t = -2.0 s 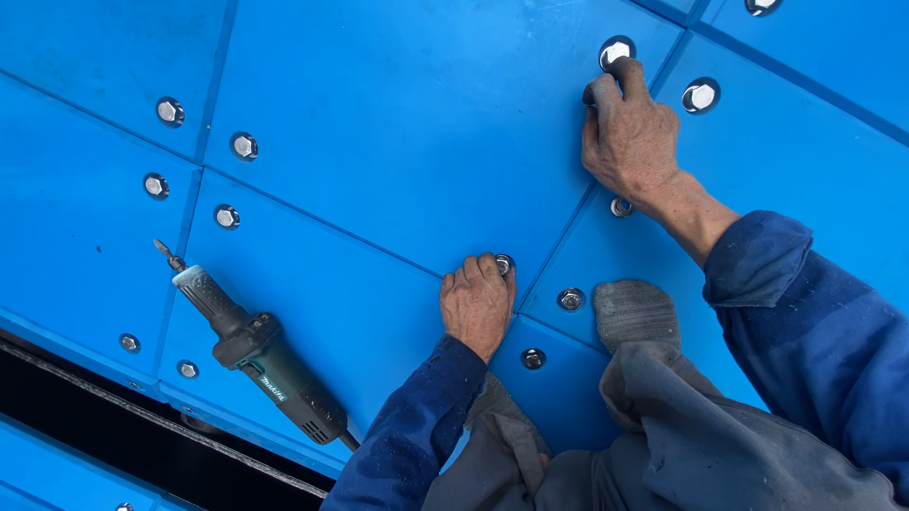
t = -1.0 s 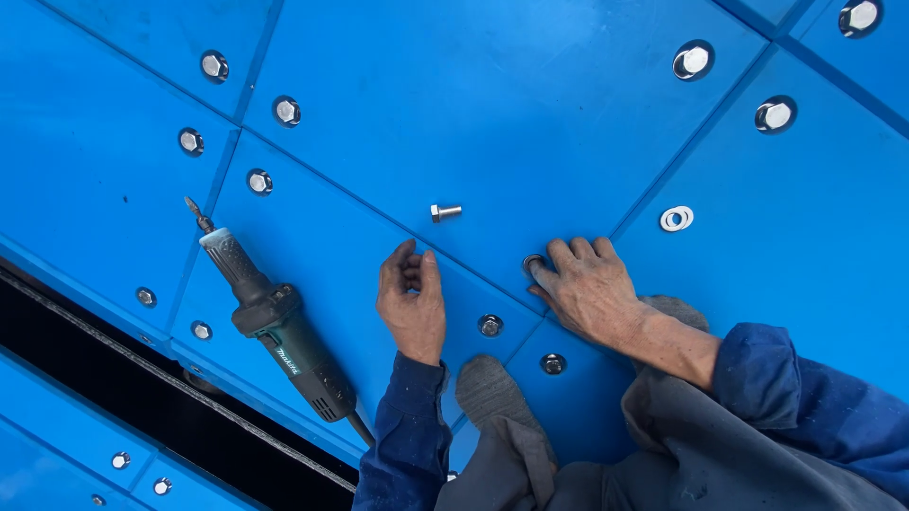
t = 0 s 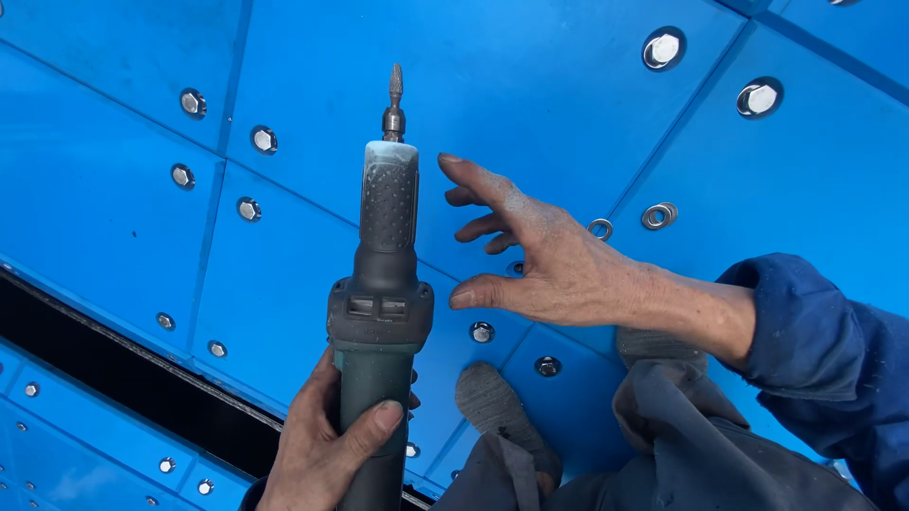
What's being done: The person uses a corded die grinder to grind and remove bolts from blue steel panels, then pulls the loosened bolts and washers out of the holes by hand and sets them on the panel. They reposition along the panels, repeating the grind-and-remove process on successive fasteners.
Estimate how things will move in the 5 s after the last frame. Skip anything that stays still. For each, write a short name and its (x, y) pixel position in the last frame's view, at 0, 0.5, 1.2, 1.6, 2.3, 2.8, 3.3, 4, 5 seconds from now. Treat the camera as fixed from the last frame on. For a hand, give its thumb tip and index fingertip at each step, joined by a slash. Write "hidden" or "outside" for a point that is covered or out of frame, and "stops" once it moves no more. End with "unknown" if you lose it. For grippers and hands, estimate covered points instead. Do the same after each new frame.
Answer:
green and black corded die grinder: (379, 338) (426, 213) (397, 210) (316, 347) (304, 446) (322, 479) (419, 434) (414, 345) (423, 333)
left hand: (406, 395)/(375, 340) (406, 332)/(413, 274) (396, 402)/(284, 304) outside/(148, 389) outside/(106, 474) outside outside/(315, 507) (425, 429)/(337, 342) (444, 377)/(364, 325)
right hand: (463, 308)/(451, 171) (461, 274)/(432, 142) (422, 258)/(408, 131) (423, 346)/(401, 225) (455, 433)/(414, 328) (411, 463)/(353, 317) (494, 405)/(484, 332) (500, 321)/(464, 294) (508, 316)/(480, 287)

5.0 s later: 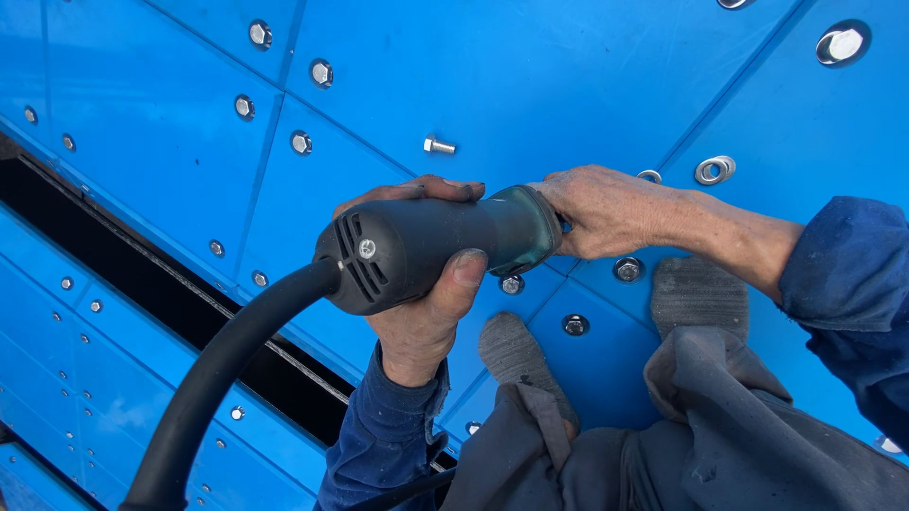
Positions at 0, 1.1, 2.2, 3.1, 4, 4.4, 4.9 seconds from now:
green and black corded die grinder: (462, 238) (473, 254) (484, 273) (478, 266) (484, 279) (390, 317) (442, 267)
left hand: (481, 259)/(411, 206) (508, 282)/(436, 218) (531, 308)/(445, 251) (509, 294)/(419, 241) (523, 330)/(430, 278) unknown
right hand: (543, 255)/(518, 226) (550, 257)/(533, 233) (544, 259)/(526, 236) (549, 256)/(529, 235) (549, 259)/(529, 238) (515, 281)/(488, 248) (494, 197)/(468, 182)

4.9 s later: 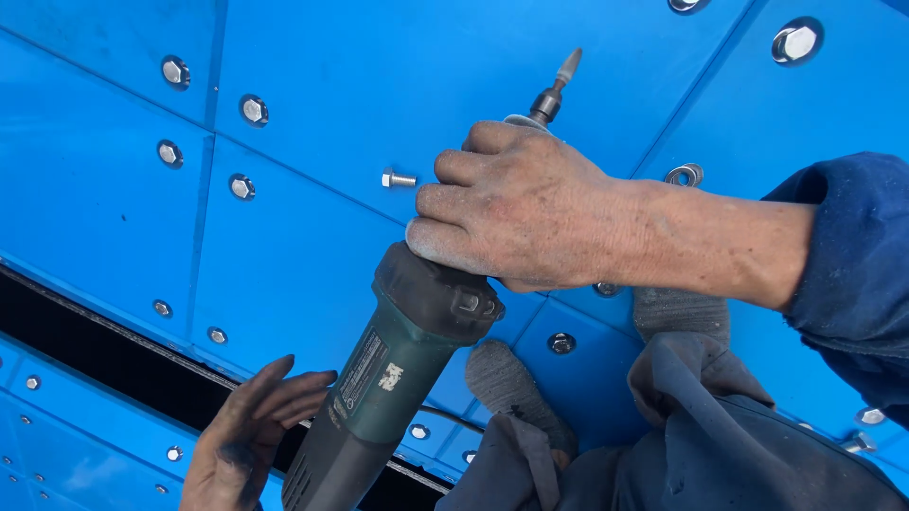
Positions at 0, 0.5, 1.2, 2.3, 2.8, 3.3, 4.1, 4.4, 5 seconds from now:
green and black corded die grinder: (412, 334) (428, 285) (461, 284) (303, 260) stops
silver hex bolt: (398, 180) (398, 180) (398, 180) (398, 180) (398, 180) (391, 193) (530, 259) (529, 250) (525, 241)
silver flat washer: (617, 191) (617, 191) (617, 191) (617, 191) (617, 191) (607, 201) (531, 266) (533, 256) (527, 244)
left hand: (231, 420)/(269, 357) (472, 315)/(431, 275) (497, 317)/(461, 283) (343, 258)/(306, 275) (379, 247)/(351, 223) (402, 203)/(394, 186) (517, 275)/(524, 264) (524, 275)/(526, 245) (515, 277)/(512, 257)
right hand: (460, 240)/(429, 231) (437, 234)/(406, 222) (487, 242)/(457, 226) (575, 275)/(540, 233) (574, 298)/(554, 265) (616, 212)/(619, 190) (532, 305)/(525, 272) (539, 264)/(537, 248) (546, 247)/(534, 235)

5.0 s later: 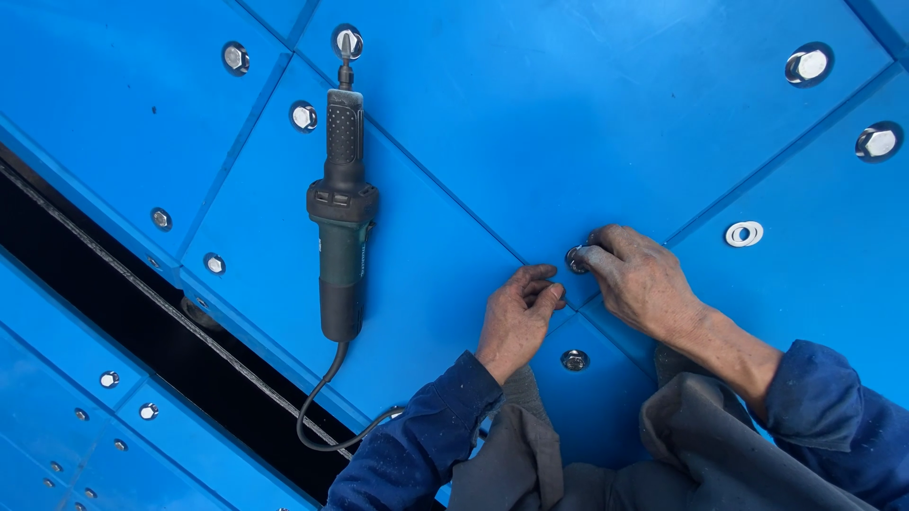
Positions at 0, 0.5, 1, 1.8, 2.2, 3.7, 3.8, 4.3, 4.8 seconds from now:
left hand: (557, 290)/(554, 270) (550, 289)/(551, 270) (545, 286)/(551, 271) (545, 280)/(550, 273) (548, 287)/(551, 271) (543, 281)/(548, 272) (542, 280)/(546, 272) (540, 273)/(543, 267) (546, 280)/(544, 267)
right hand: (595, 269)/(586, 255) (604, 275)/(572, 252) (607, 276)/(573, 251) (580, 270)/(593, 262) (604, 257)/(581, 239) (572, 272)/(582, 251) (574, 276)/(582, 254) stops

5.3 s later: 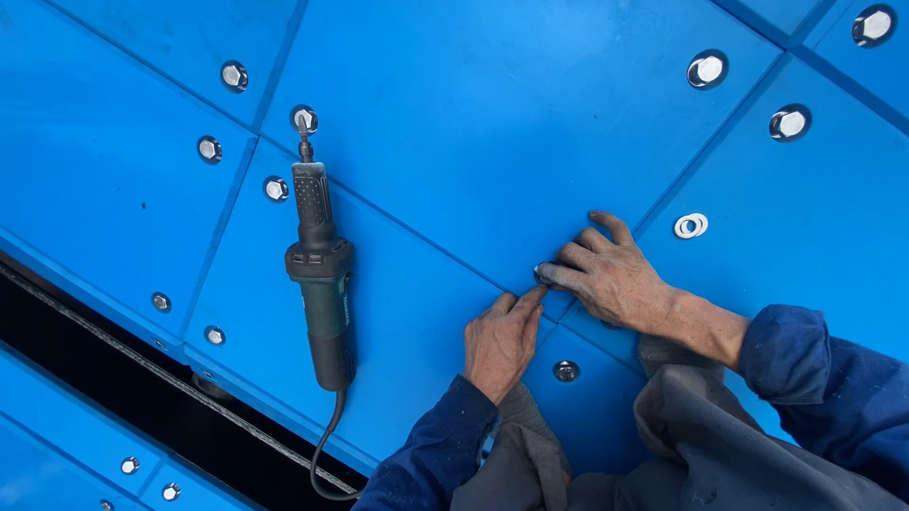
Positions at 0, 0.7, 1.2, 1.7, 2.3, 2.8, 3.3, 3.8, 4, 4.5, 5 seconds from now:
left hand: (539, 309)/(538, 284) (544, 311)/(545, 284) (531, 307)/(531, 286) (569, 278)/(543, 264) (553, 284)/(553, 262) (539, 284)/(555, 264) (539, 285)/(545, 269) (554, 286)/(530, 277) (555, 283)/(533, 277) (548, 287)/(534, 280) (554, 281)/(530, 282)
right hand: (565, 282)/(543, 270) (567, 280)/(550, 269) (559, 280)/(551, 266) (823, 289)/(858, 264) (697, 412)/(751, 384) (714, 289)/(750, 249) (670, 154)/(696, 105) (670, 166)/(693, 111) stops

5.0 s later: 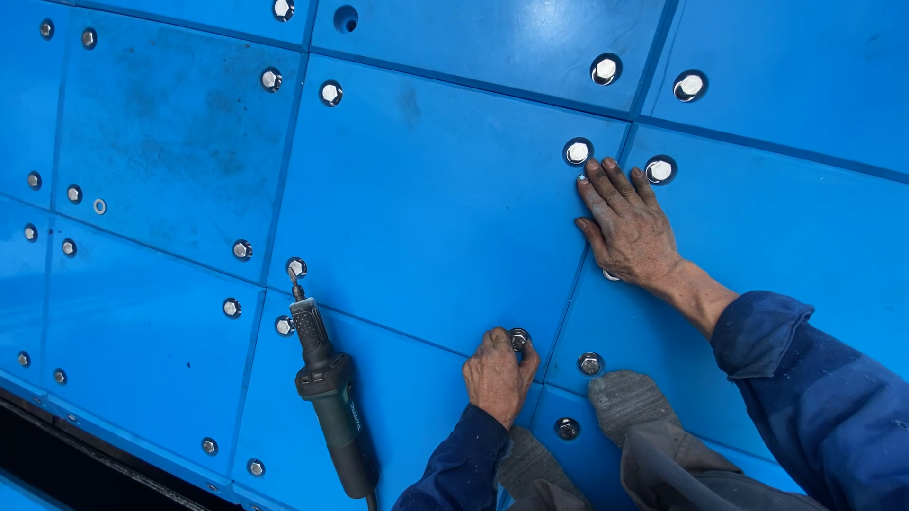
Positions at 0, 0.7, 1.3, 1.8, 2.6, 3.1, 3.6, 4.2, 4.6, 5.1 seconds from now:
left hand: (527, 343)/(507, 350) (525, 350)/(510, 344) (517, 344)/(513, 342) (447, 352)/(427, 338) (460, 370)/(439, 354) (458, 370)/(439, 354) (458, 371)/(438, 354) (458, 372)/(439, 355) (465, 369)/(446, 354) (517, 345)/(502, 333)
right hand: (580, 223)/(582, 181) (578, 220)/(580, 180) (575, 219)/(577, 178) (525, 351)/(502, 336) (515, 346)/(526, 335) (520, 347)/(517, 331) (522, 349)/(513, 333) (533, 346)/(510, 336) (524, 349)/(520, 328) (584, 335)/(585, 314)

